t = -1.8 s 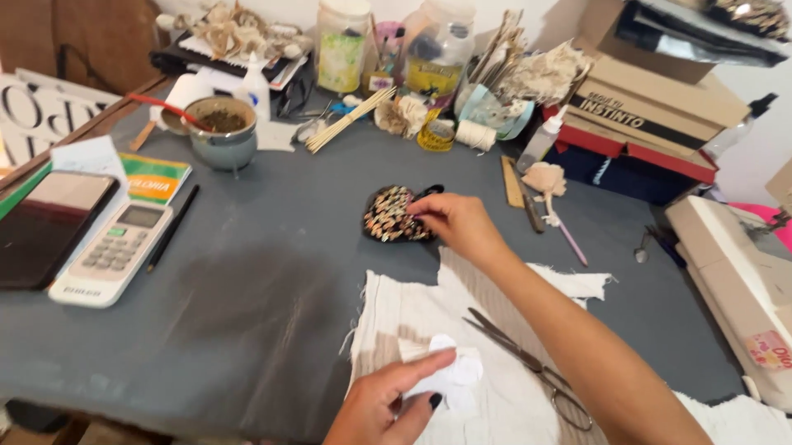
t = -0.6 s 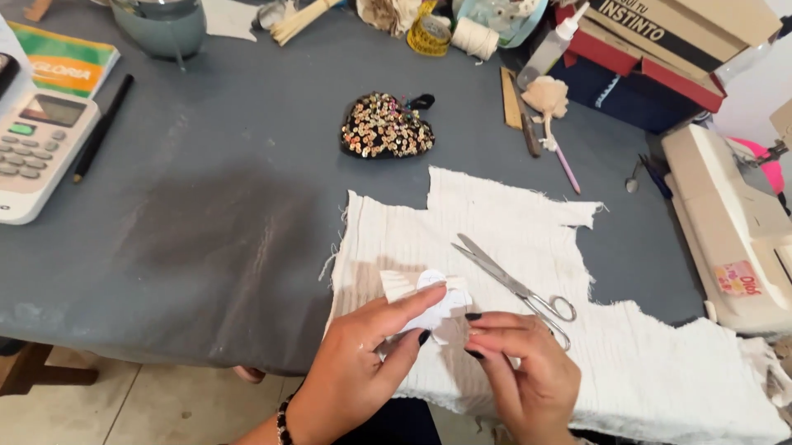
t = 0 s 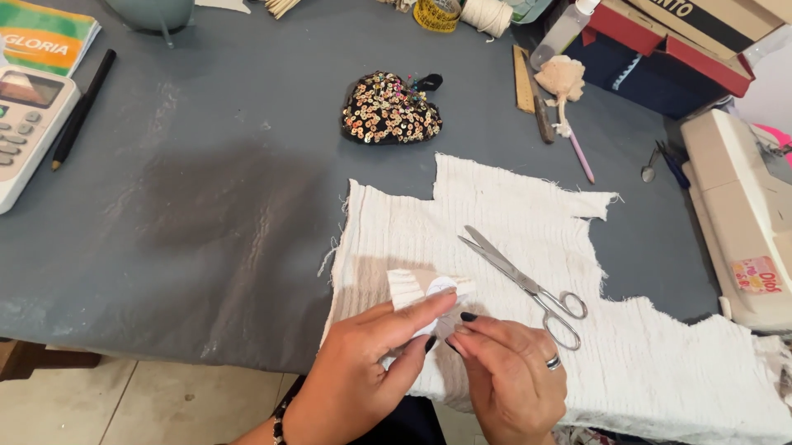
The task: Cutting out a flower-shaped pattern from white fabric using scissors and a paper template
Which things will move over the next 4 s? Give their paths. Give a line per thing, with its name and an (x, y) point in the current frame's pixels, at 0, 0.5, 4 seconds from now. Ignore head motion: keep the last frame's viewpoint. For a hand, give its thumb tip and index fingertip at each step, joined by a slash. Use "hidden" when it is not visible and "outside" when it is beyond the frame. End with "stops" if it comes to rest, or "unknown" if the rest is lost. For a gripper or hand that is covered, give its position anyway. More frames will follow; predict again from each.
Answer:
folded white fabric with paper flower template: (428, 295) (445, 310) (437, 321)
left hand: (419, 342)/(449, 295) (429, 353)/(467, 313) (427, 343)/(455, 335)
right hand: (458, 338)/(463, 337) (474, 333)/(472, 326) (416, 45)/(366, 20)

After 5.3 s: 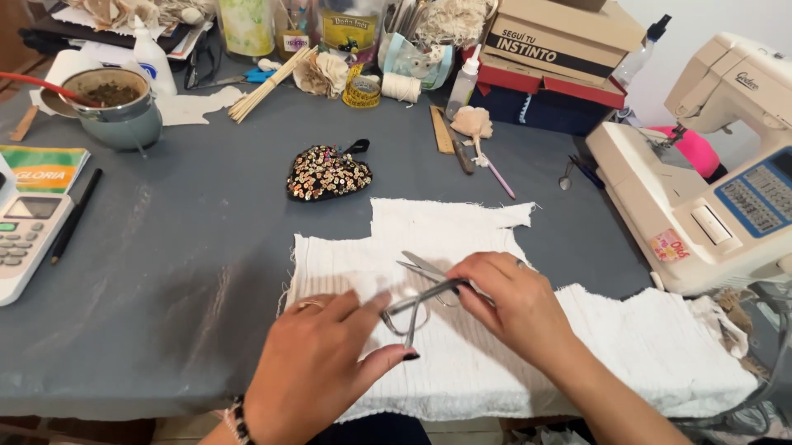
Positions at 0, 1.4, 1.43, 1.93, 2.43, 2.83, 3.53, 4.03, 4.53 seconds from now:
folded white fabric with paper flower template: (377, 294) (305, 411) (301, 436) (313, 394) (323, 356) (403, 319) (404, 329) (388, 334) (382, 348)
pin with pink head: hidden hidden hidden hidden hidden (425, 337) (422, 331) (420, 326) (394, 330)
dark-framed eyeglasses: (418, 307) outside outside hidden hidden hidden hidden hidden hidden
left hand: (408, 356)/(384, 298) (382, 278)/(400, 245) (411, 210)/(430, 172) unknown
right hand: (459, 285)/(453, 278) (664, 413)/(641, 391) (706, 410)/(677, 387) unknown

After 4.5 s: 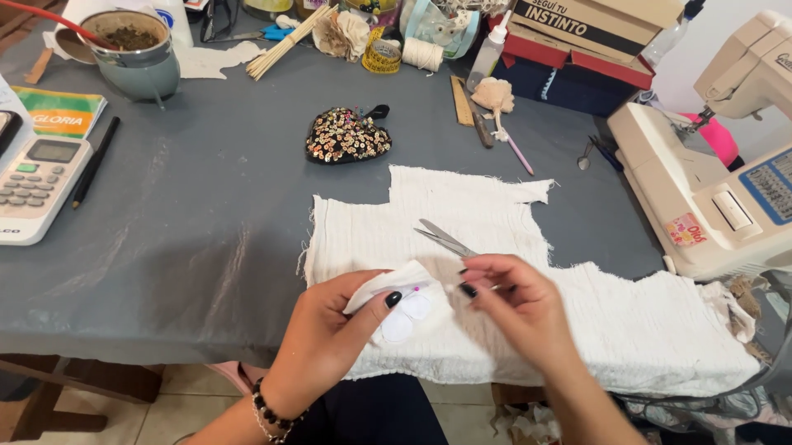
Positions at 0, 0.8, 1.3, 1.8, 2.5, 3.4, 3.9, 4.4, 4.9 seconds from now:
folded white fabric with paper flower template: (402, 308) (379, 302) (408, 300) (438, 341) (423, 356) (429, 352) (448, 322) (427, 324) (420, 335)
metal scissors: (470, 256) (489, 262) (564, 316) (564, 330) (537, 322) (613, 323) (513, 370) (442, 404) (445, 387)
pin with pink head: (415, 290) (385, 283) (419, 305) (456, 329) (403, 347) hidden hidden hidden hidden
left hand: (390, 297)/(406, 286) (361, 311)/(382, 254) (394, 324)/(429, 298) (443, 386)/(339, 255) (407, 371)/(427, 320) (396, 346)/(450, 330) (445, 334)/(476, 295) (423, 340)/(452, 293) (418, 358)/(450, 311)
right hand: (475, 289)/(467, 265) (534, 289)/(526, 276) (543, 374)/(518, 368) (460, 350)/(473, 323) (455, 363)/(442, 320) (532, 363)/(522, 346) unknown

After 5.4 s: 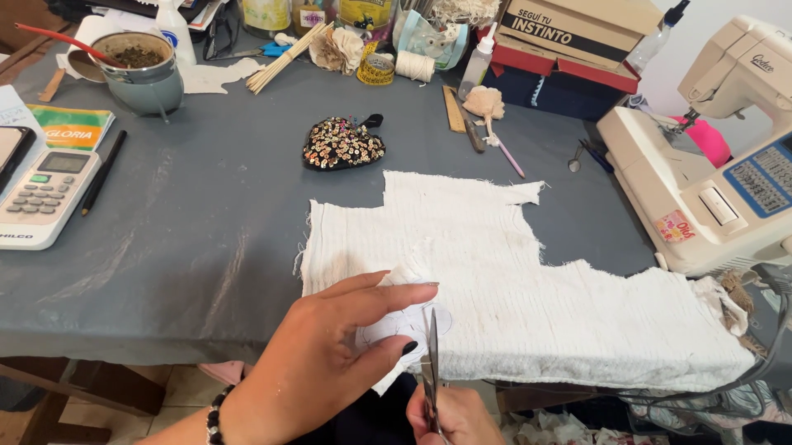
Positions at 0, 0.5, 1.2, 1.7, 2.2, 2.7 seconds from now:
folded white fabric with paper flower template: (401, 324) (403, 325) (409, 339) (404, 340) (404, 340) (394, 337)
metal scissors: (431, 375) (431, 379) (433, 391) (430, 385) (429, 386) (435, 396)
left hand: (397, 342)/(428, 294) (400, 344)/(438, 300) (406, 354)/(444, 311) (400, 353)/(438, 308) (401, 354)/(438, 311) (392, 372)/(368, 291)
right hand: (431, 434)/(429, 430) (424, 438)/(430, 435) (425, 437)/(427, 438) (432, 439)/(434, 436) (435, 440)/(432, 435) (412, 440)/(430, 440)

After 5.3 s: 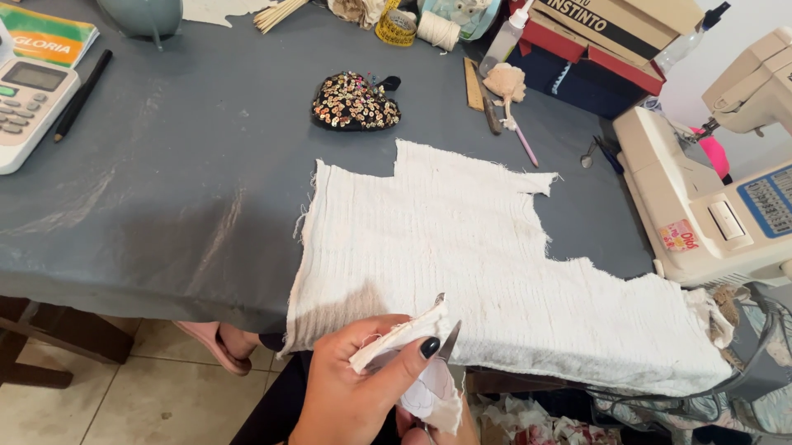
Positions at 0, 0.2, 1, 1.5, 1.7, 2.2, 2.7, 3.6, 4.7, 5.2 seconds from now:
folded white fabric with paper flower template: (415, 367) (415, 368) (398, 361) (405, 373) (401, 373) (401, 348) (397, 348) (405, 338) (417, 335) (414, 320)
metal scissors: hidden (444, 352) (445, 382) (448, 379) (446, 381) (455, 366) (457, 382) (453, 379) (457, 371) (456, 359)
pin with pink head: hidden hidden hidden hidden hidden (379, 337) (388, 328) (406, 313) (418, 311) (411, 291)
left hand: (424, 348)/(420, 336) (424, 345)/(421, 339) (422, 348)/(381, 354) (433, 368)/(376, 364) (430, 373)/(397, 341) (408, 358)/(400, 352) (416, 344)/(343, 332) (423, 340)/(368, 296) (434, 341)/(386, 295) (362, 416)/(397, 343)

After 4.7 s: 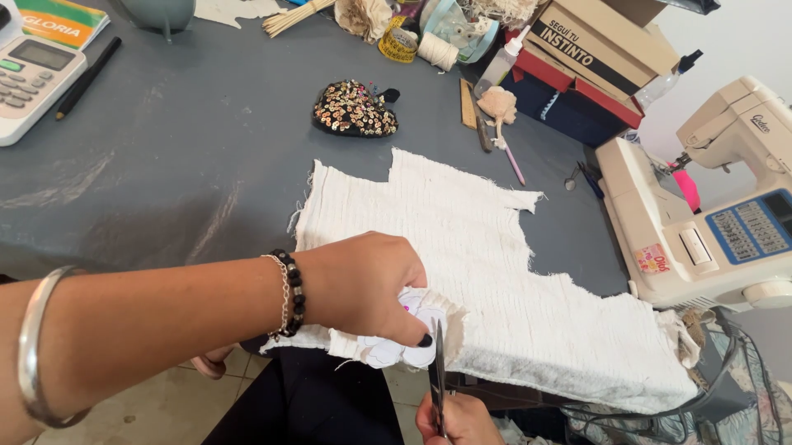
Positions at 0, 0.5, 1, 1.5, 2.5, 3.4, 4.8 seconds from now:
folded white fabric with paper flower template: (403, 331) (399, 321) (381, 311) (404, 319) (413, 307) (415, 318) (407, 380)
metal scissors: (437, 377) (437, 366) (422, 366) (432, 384) (435, 366) (429, 363) (428, 374)
pin with pink head: (406, 308) (398, 292) (392, 293) (425, 306) (443, 301) (443, 319) hidden
left hand: (420, 339)/(376, 290) (343, 413)/(381, 343) (409, 338)/(395, 279) (419, 349)/(414, 338) (408, 341)/(405, 299) (406, 351)/(403, 292) (416, 355)/(419, 360)
right hand: (416, 426)/(434, 436) (409, 423)/(427, 432) (402, 419)/(397, 425) (412, 425)/(406, 416) (432, 426)/(432, 418) (430, 425)/(431, 413) outside/(402, 442)

